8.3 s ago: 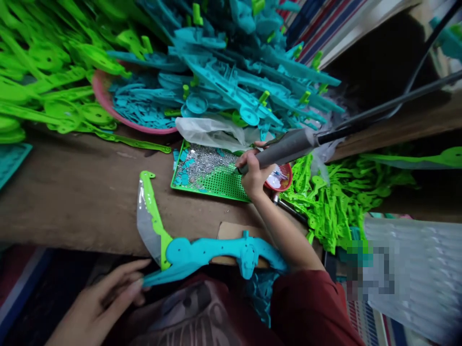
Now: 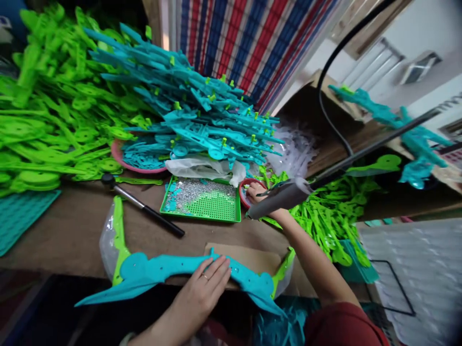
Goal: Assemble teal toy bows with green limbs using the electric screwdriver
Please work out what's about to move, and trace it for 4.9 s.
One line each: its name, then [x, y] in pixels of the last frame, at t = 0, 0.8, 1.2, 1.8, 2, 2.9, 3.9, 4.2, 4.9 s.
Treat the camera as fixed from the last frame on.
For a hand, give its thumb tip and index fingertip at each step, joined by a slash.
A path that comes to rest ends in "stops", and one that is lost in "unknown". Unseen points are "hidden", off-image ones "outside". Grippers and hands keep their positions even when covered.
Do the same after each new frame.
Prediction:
teal toy bow with green limbs: [209, 265] [201, 267] [203, 274] [203, 274] [203, 274] [206, 271] [205, 271] [207, 270] [225, 234]
left hand: [225, 288]/[232, 271] [216, 302]/[223, 281] [170, 199]/[177, 195] [175, 206]/[173, 205] [180, 201]/[177, 202] [204, 301]/[206, 282] [196, 294]/[208, 284] [198, 293]/[209, 281] [211, 254]/[216, 222]
right hand: [247, 195]/[245, 197] [249, 203]/[246, 201] [249, 194]/[247, 193] [254, 194]/[251, 191] [253, 194]/[252, 192] [205, 257]/[204, 259] [241, 279]/[236, 281] [242, 278]/[236, 274] [282, 261]/[282, 257]

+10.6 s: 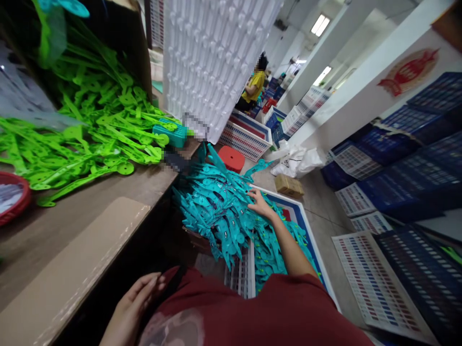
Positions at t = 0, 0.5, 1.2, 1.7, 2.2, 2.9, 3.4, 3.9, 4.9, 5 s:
teal bow half shell: hidden [204, 226] [216, 192] [129, 237] outside hidden hidden hidden hidden hidden
left hand: [158, 280]/[159, 276] [190, 258]/[189, 251] [195, 212]/[195, 208] outside unknown
right hand: [248, 205]/[243, 196] [227, 222]/[220, 208] [232, 207]/[234, 196] [177, 216]/[156, 202] [43, 344]/outside unknown

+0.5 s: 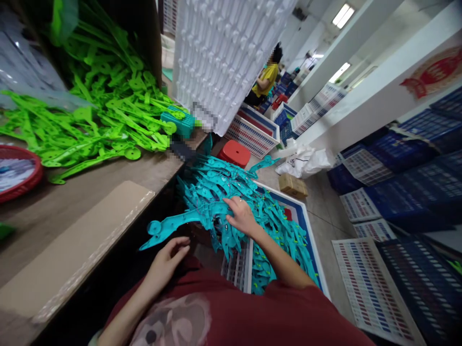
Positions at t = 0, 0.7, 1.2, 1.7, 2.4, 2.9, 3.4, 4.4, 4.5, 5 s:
teal bow half shell: [206, 215] [220, 183] [134, 217] outside hidden hidden hidden outside stops
left hand: [191, 244]/[190, 238] [199, 200]/[199, 197] outside/[5, 342] unknown
right hand: [229, 214]/[223, 199] [235, 199]/[238, 189] [181, 201]/[162, 185] [51, 306]/outside unknown

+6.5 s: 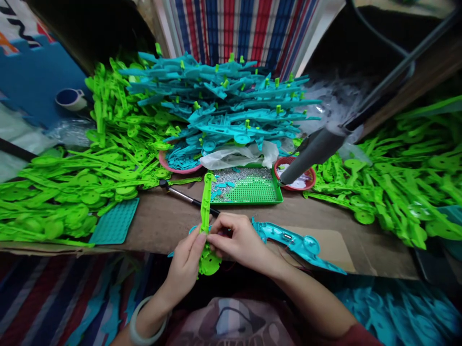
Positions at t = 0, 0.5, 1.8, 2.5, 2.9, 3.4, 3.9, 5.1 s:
small hammer with black grip: [193, 201] [193, 201] [193, 201] [193, 201] [193, 201] [187, 199] [181, 196] [184, 180]
green bow limb with round end: [205, 221] [192, 225] [212, 214] [225, 226] [223, 235] [210, 243] [141, 237] [168, 225]
left hand: [207, 234]/[215, 228] [192, 225]/[205, 219] [209, 228]/[214, 216] [221, 244]/[230, 227] [222, 243]/[231, 233] [210, 254]/[217, 261] [151, 241]/[159, 236] [177, 224]/[177, 232]
right hand: [202, 238]/[212, 241] [220, 225]/[216, 229] [218, 225]/[212, 220] [231, 233]/[226, 233] [230, 232]/[225, 231] [207, 237]/[210, 231] [169, 196]/[164, 197] [202, 237]/[197, 227]

